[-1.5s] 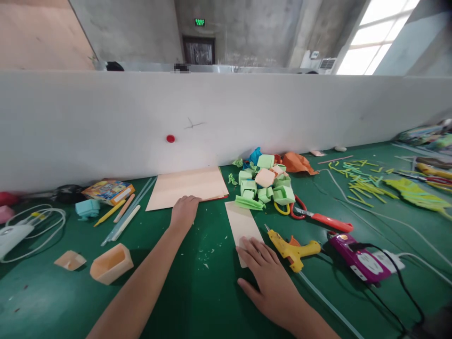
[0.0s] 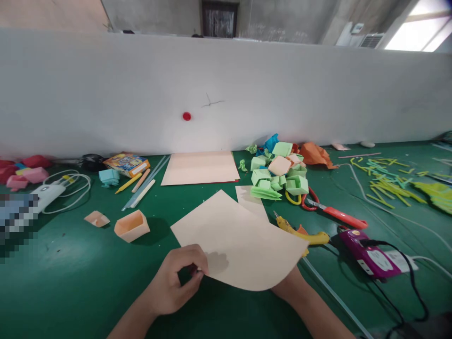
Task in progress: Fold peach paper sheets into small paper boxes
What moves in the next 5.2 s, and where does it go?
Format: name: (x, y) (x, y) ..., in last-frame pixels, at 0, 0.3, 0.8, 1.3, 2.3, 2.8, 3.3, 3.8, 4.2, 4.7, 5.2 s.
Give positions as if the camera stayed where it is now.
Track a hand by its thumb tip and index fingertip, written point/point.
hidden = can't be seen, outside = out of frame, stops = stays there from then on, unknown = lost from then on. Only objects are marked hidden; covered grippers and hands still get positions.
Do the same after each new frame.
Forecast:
peach paper sheet: (237, 241) (225, 254) (228, 238) (228, 231) (223, 221) (217, 227) (219, 229) (219, 229) (220, 229) (209, 225) (208, 224)
left hand: (201, 269)/(207, 274) (185, 243)/(185, 243) (183, 233)/(181, 233) (202, 250)/(209, 238) (196, 236)/(206, 226) (193, 246)/(206, 246) (202, 251)/(210, 239) (207, 256)/(218, 241) stops

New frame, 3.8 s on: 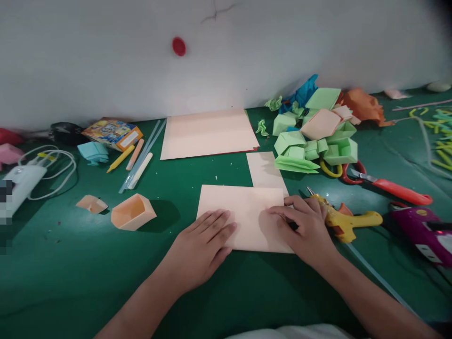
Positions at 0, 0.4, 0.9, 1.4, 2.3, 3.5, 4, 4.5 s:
peach paper sheet: (244, 218) (245, 217) (234, 214) (232, 212) (233, 212) (234, 213) (231, 217) (228, 219)
left hand: (227, 245)/(239, 226) (227, 244)/(237, 224) (230, 245)/(237, 224) (231, 246)/(236, 223) (231, 246)/(236, 223) (231, 264)/(238, 225) (218, 276)/(224, 240) (183, 265)/(193, 247)
right hand: (281, 215)/(268, 213) (283, 213)/(270, 207) (240, 240)/(236, 204) (234, 242)/(234, 208) stops

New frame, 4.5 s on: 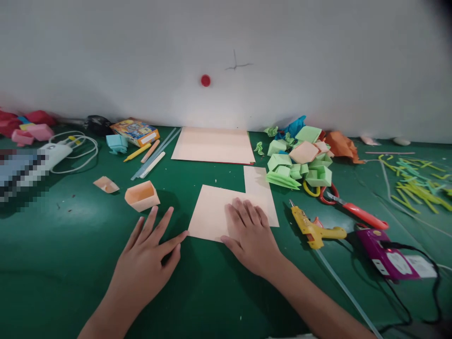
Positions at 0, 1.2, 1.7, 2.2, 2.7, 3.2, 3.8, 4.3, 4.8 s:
left hand: (178, 246)/(188, 233) (187, 245)/(194, 239) (188, 242)/(195, 240) (186, 240)/(192, 239) (176, 236)/(181, 237) (189, 250)/(206, 235) (191, 256)/(210, 236) stops
right hand: (223, 235)/(229, 206) (224, 235)/(230, 206) (224, 236)/(230, 206) (224, 235)/(229, 206) (222, 235)/(228, 205) (223, 235)/(228, 206) (222, 236)/(228, 206) (208, 270)/(207, 235) (215, 267)/(206, 239)

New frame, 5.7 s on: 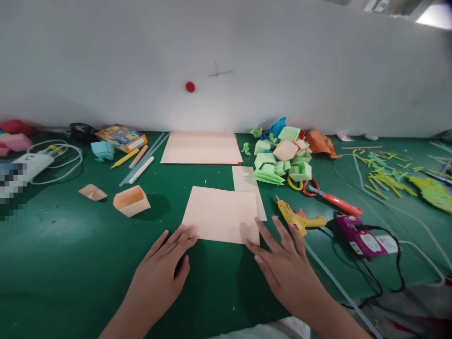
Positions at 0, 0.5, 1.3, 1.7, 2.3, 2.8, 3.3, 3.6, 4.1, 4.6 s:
peach paper sheet: (220, 215) (221, 215) (219, 212) (221, 214) (222, 213) (220, 214) (224, 215) (226, 221) (226, 224) (223, 243)
left hand: (185, 255)/(199, 234) (188, 254)/(201, 234) (188, 251)/(198, 235) (190, 249)/(199, 232) (187, 247)/(198, 234) (182, 238)/(182, 220) (187, 241)/(190, 224) (187, 243)/(189, 225) (186, 243)/(180, 221) (177, 248)/(192, 242)
right hand: (264, 255)/(245, 239) (272, 241)/(265, 247) (219, 243)/(207, 242) (250, 241)/(235, 243) (269, 249)/(255, 240) (265, 255)/(251, 238) (264, 257)/(256, 234) (264, 257)/(256, 231) (260, 255)/(250, 239) (265, 258)/(254, 257)

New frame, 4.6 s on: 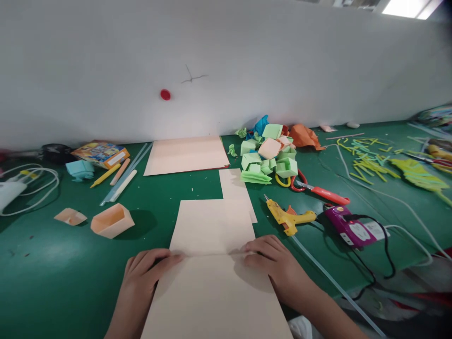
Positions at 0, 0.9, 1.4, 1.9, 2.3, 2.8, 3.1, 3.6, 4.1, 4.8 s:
peach paper sheet: (213, 255) (206, 235) (210, 233) (211, 231) (210, 234) (207, 246) stops
red utility knife: (326, 194) (326, 194) (319, 190) (347, 176) (230, 218) (180, 240) (172, 241) stops
left hand: (164, 268)/(180, 258) (159, 251)/(178, 238) (175, 243)/(185, 221) (189, 259)/(196, 216) (183, 255)/(186, 216) (183, 260)/(187, 218) stops
right hand: (255, 266)/(244, 267) (339, 200)/(339, 188) (318, 191)/(314, 189) (355, 177)/(346, 179) (256, 230)/(236, 217) (206, 243)/(189, 240) (200, 242)/(185, 241) (200, 241)/(184, 241) (202, 241)/(184, 241) (205, 241)/(186, 239)

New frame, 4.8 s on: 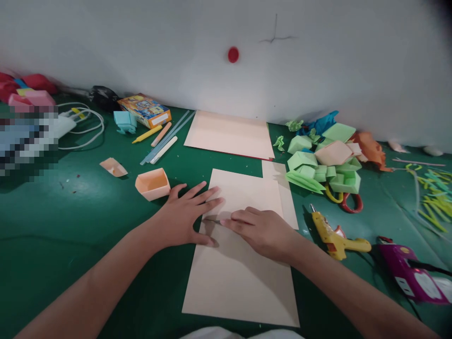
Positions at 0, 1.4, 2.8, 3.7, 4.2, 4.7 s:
red utility knife: (224, 223) (232, 224) (242, 224) (249, 224) (254, 225) (259, 225)
left hand: (215, 244)/(224, 200) (224, 242)/(231, 202) (227, 241)/(235, 204) (235, 248)/(237, 201) (235, 248)/(239, 200) unknown
right hand: (242, 229)/(222, 221) (244, 230)/(228, 223) (252, 229)/(235, 222) (260, 230)/(242, 223) (265, 230)/(247, 223) (271, 230)/(252, 224)

